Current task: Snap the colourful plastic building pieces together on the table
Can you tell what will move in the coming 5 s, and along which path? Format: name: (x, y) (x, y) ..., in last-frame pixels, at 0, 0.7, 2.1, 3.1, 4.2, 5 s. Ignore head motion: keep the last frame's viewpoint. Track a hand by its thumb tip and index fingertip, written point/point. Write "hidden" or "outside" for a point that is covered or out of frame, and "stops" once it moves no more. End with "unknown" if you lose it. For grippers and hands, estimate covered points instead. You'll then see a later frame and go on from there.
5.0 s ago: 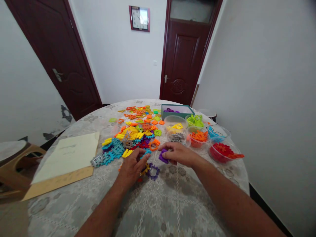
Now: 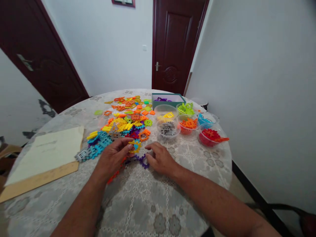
purple gear ring piece: (145, 161) (144, 164) (151, 154) (149, 155) (150, 155) (148, 153)
yellow gear ring piece: (135, 146) (160, 119) hidden hidden hidden hidden
grey lattice piece: hidden (132, 161) (146, 159) (136, 162) stops
left hand: (133, 145)/(133, 141) (123, 143)/(124, 142) (142, 161)/(140, 153) (134, 155)/(136, 153) (141, 152)/(144, 156) (144, 158)/(143, 158)
right hand: (147, 156)/(143, 151) (163, 120)/(161, 117) (150, 158)/(149, 154) (154, 156)/(152, 157) (160, 157)/(158, 157) (151, 149)/(146, 147)

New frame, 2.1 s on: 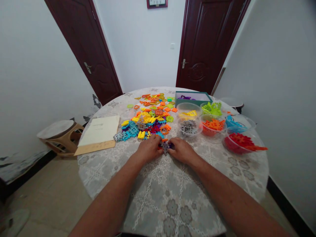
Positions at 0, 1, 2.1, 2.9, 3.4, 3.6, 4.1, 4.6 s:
purple gear ring piece: (170, 145) (168, 147) (169, 146) (168, 143) (168, 145) (165, 144) (178, 127) (183, 96)
grey lattice piece: (165, 148) (157, 147) stops
left hand: (161, 149)/(160, 143) (155, 143)/(158, 142) (162, 142)/(164, 145) (164, 146)/(164, 146) (165, 147)/(163, 148) (165, 146)/(161, 143) (149, 132)/(150, 134) (141, 132)/(142, 130)
right hand: (169, 150)/(169, 146) (173, 148)/(171, 149) (178, 149)/(176, 149) (171, 141)/(167, 138) (168, 137)/(164, 139) (166, 141)/(163, 139) (179, 126)/(177, 123) (192, 90)/(191, 87)

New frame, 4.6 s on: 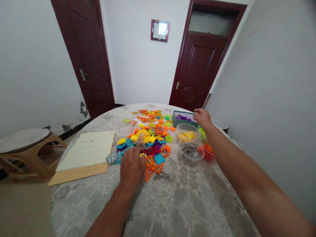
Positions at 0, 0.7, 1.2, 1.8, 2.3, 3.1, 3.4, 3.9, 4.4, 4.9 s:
red plastic building pieces: hidden hidden hidden hidden (144, 147) (146, 151) (148, 151) (160, 154) (159, 156) (167, 154)
light blue square piece: (159, 159) (161, 162) (171, 171) (171, 174) (171, 177) hidden hidden hidden hidden hidden
left hand: (142, 154)/(143, 151) (149, 162)/(149, 158) (156, 166)/(156, 164) (154, 159)/(152, 158) (147, 150)/(146, 151) (149, 155)/(149, 155) (151, 154)/(150, 154) (160, 156)/(158, 155) (161, 156)/(161, 155) (166, 164)/(163, 167)
right hand: (194, 113)/(193, 110) (158, 162)/(158, 153) (168, 171)/(167, 170) (168, 170)/(165, 167) (171, 164)/(165, 157) (165, 163)/(161, 154) (163, 161)/(160, 155) (167, 156)/(163, 157) (165, 155)/(163, 160) (169, 154)/(168, 154)

